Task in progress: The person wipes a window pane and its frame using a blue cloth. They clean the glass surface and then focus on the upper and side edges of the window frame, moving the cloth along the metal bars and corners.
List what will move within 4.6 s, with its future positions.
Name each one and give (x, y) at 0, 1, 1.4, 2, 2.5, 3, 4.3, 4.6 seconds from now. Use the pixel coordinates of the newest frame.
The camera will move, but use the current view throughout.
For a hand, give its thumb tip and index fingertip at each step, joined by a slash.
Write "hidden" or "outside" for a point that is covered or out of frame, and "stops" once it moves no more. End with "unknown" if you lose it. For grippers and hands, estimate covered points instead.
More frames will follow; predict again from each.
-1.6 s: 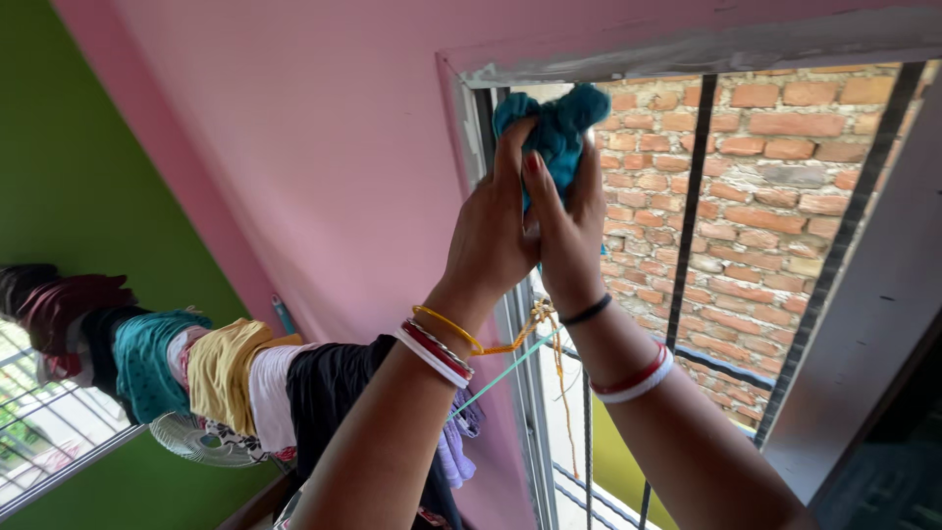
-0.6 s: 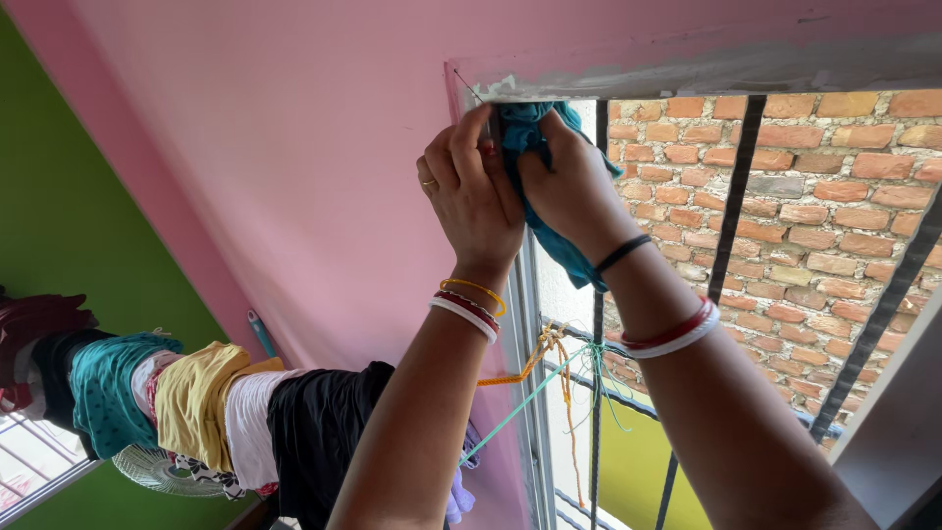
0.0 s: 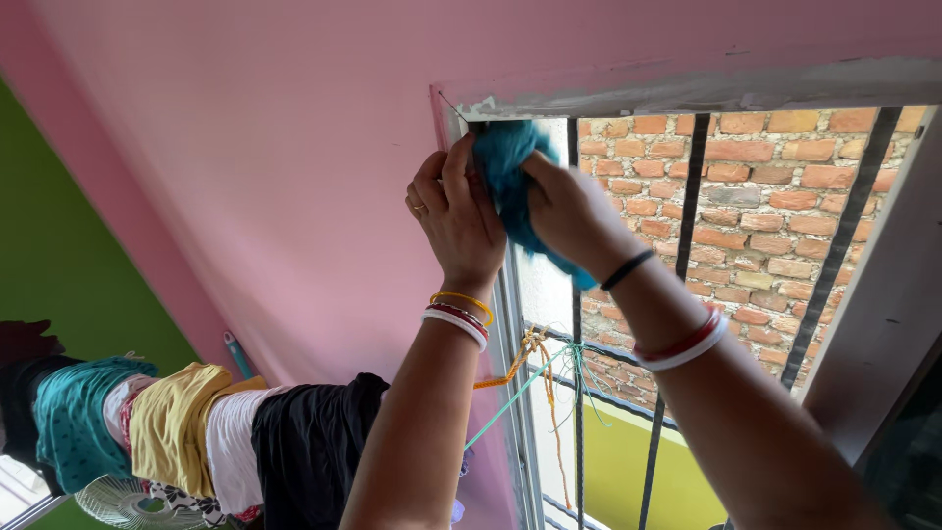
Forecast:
blue cleaning cloth: (518, 180) (529, 166) (542, 191) (545, 278) (576, 271) (553, 249) (534, 220) (529, 217)
left hand: (471, 175)/(466, 136) (479, 172)/(472, 136) (482, 172)/(475, 135) (481, 178)/(473, 141) (474, 179)/(470, 145) (482, 178)/(476, 144) (478, 169)/(459, 128) (470, 131)/(459, 108)
right hand: (533, 186)/(520, 180) (512, 204)/(515, 181) (538, 228)/(536, 215) (542, 313)/(536, 296) (602, 244)/(587, 244) (583, 213)/(570, 190) (518, 201)/(493, 166) (513, 191)/(490, 156)

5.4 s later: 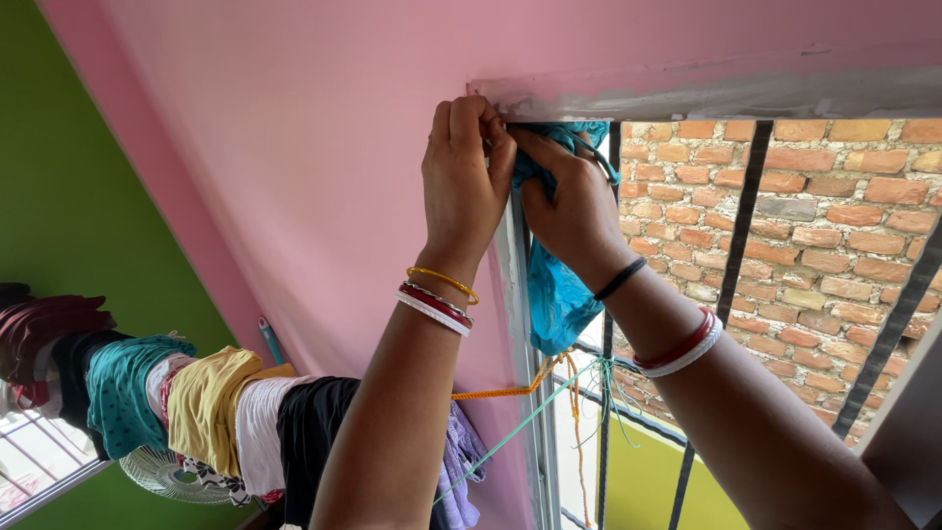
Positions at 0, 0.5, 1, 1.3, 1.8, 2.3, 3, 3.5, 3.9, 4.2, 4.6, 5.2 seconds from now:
blue cleaning cloth: (553, 236) (540, 234) (516, 205) (504, 152) (509, 223) (550, 203) (527, 197) (516, 276) (512, 241) (515, 287) (515, 242) (505, 288)
left hand: (501, 123)/(491, 120) (467, 143)/(468, 136) (450, 159)/(454, 144) (459, 162)/(449, 115) (468, 209)/(466, 168) (537, 226)/(568, 180) (495, 245)/(479, 161) (489, 246)/(454, 200) (488, 252)/(477, 219) (491, 291)/(486, 269) (488, 244)/(487, 223) (495, 320)/(492, 283)
right hand: (536, 181)/(513, 127) (537, 189)/(518, 135) (507, 201)/(493, 149) (489, 163)/(493, 103) (513, 221)/(504, 168) (559, 226)/(556, 199) (512, 217)/(526, 175) (511, 283)/(507, 245) (511, 262)/(517, 235) (518, 301)/(514, 277) (516, 244)/(510, 227) (509, 302)/(499, 283)

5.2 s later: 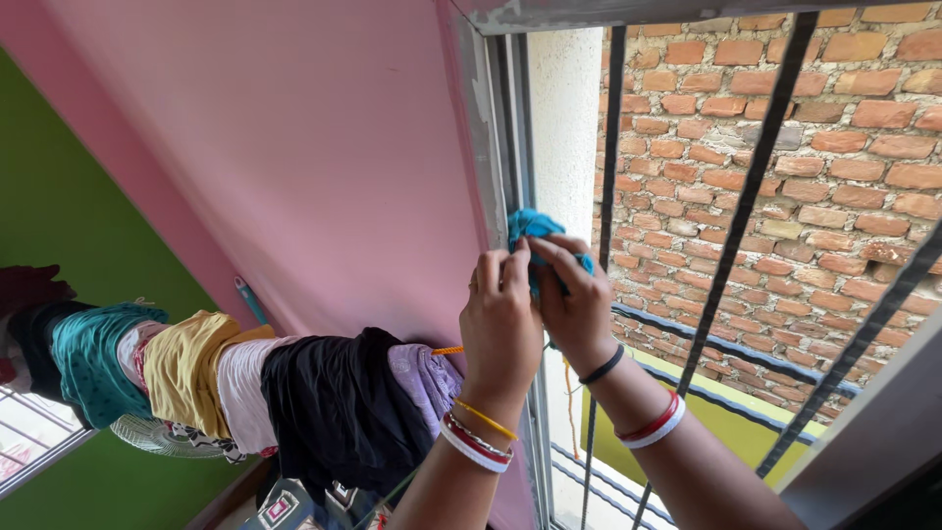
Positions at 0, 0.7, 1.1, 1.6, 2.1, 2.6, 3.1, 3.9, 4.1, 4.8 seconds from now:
blue cleaning cloth: (539, 243) (551, 100) (542, 78) (574, 104) (562, 180) (565, 189) (552, 207) (572, 202) (561, 248) (575, 119)
left hand: (526, 283)/(523, 238) (529, 134)/(542, 66) (531, 143)/(519, 71) (552, 138)/(539, 66) (538, 216)/(535, 147) (538, 181)/(532, 122) (535, 231)/(541, 186) (559, 225)/(571, 174) (554, 268)/(563, 232) (561, 110)/(567, 58)
right hand: (542, 261)/(531, 237) (558, 100)/(566, 45) (541, 104)/(539, 46) (559, 108)/(567, 48) (554, 193)/(548, 138) (551, 187)/(552, 122) (549, 219)/(552, 167) (569, 232)/(583, 163) (560, 277)/(569, 223) (567, 134)/(585, 54)

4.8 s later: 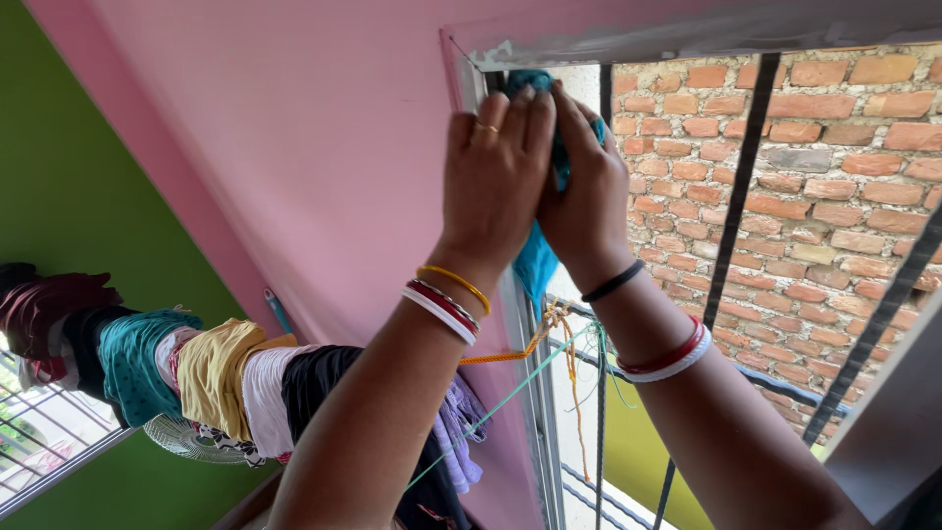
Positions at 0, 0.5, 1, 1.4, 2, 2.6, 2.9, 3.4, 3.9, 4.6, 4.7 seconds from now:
blue cleaning cloth: (548, 147) (538, 225) (547, 217) (532, 181) (543, 237) (532, 162) (525, 170) (515, 168) (526, 173) (541, 220) (545, 235)
left hand: (536, 139)/(538, 97) (535, 252)/(537, 218) (538, 191)/(541, 171) (538, 192)/(532, 161) (545, 244)/(544, 226) (520, 171)/(514, 135) (500, 177)/(509, 135) (479, 163)/(486, 93) (489, 137)/(476, 91) (491, 168)/(496, 128) (498, 178)/(502, 139)
right hand: (542, 160)/(552, 93) (545, 272)/(547, 223) (542, 216)/(548, 173) (526, 222)/(544, 169) (545, 259)/(560, 241) (515, 189)/(529, 136) (522, 179)/(550, 131) (508, 170)/(510, 100) (523, 143)/(552, 100) (519, 192)/(504, 140) (521, 213)/(507, 165)

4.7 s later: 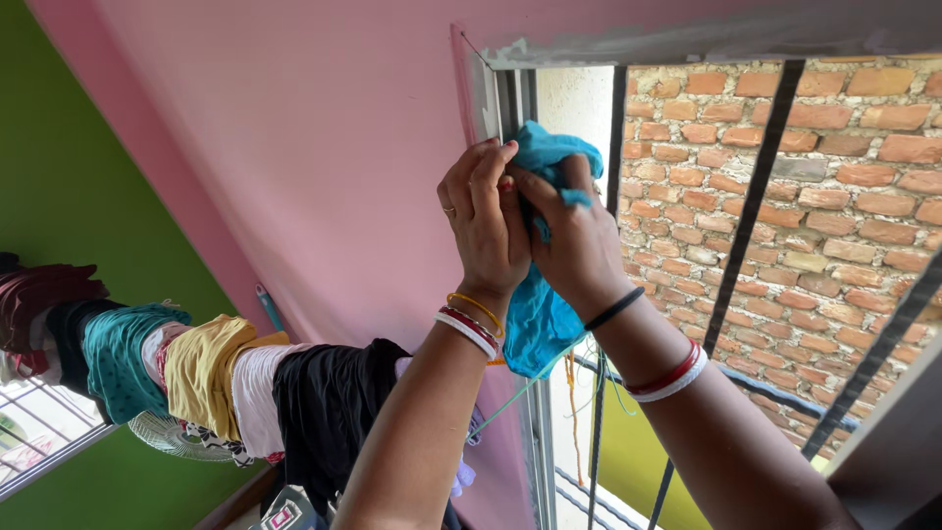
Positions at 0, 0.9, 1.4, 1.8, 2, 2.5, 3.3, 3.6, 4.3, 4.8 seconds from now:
blue cleaning cloth: (548, 236) (560, 252) (540, 199) (545, 229) (553, 260) (543, 211) (538, 260) (535, 257) (535, 317) (546, 303)
left hand: (505, 179)/(510, 142) (499, 201)/(490, 148) (497, 203)/(481, 149) (500, 214)/(477, 151) (504, 215)/(484, 154) (505, 221)/(479, 153) (495, 220)/(482, 157) (496, 219)/(483, 155) (497, 222)/(485, 161) (497, 226)/(485, 162)
right hand: (524, 214)/(513, 167) (536, 253)/(524, 190) (528, 137)/(550, 104) (533, 227)/(545, 190) (539, 260)/(547, 225) (538, 188)/(545, 152) (539, 273)/(534, 208) (537, 215)/(525, 159) (535, 301)/(519, 268) (534, 284)/(525, 254)

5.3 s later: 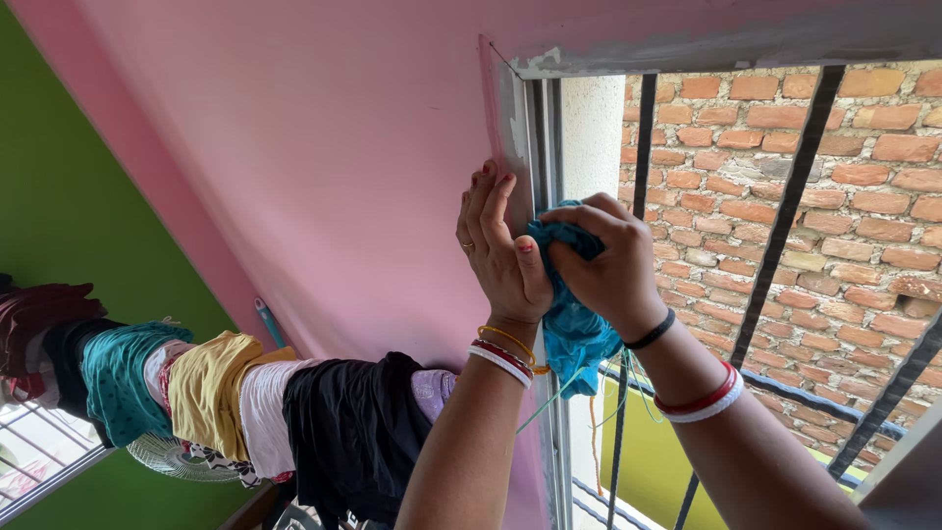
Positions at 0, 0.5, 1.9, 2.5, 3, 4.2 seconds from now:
blue cleaning cloth: (571, 291) (562, 218) (583, 335) (581, 225) (579, 250) (569, 273)
left hand: (521, 240)/(508, 175) (524, 234)/(507, 175) (535, 243)/(517, 183) (542, 252)/(519, 189) (544, 248)/(521, 188) (541, 244)/(519, 186)
right hand: (559, 244)/(548, 219) (566, 122)/(567, 88) (608, 281)/(590, 268) (597, 148)/(580, 100) (593, 186)/(573, 148) (578, 222)/(562, 176)

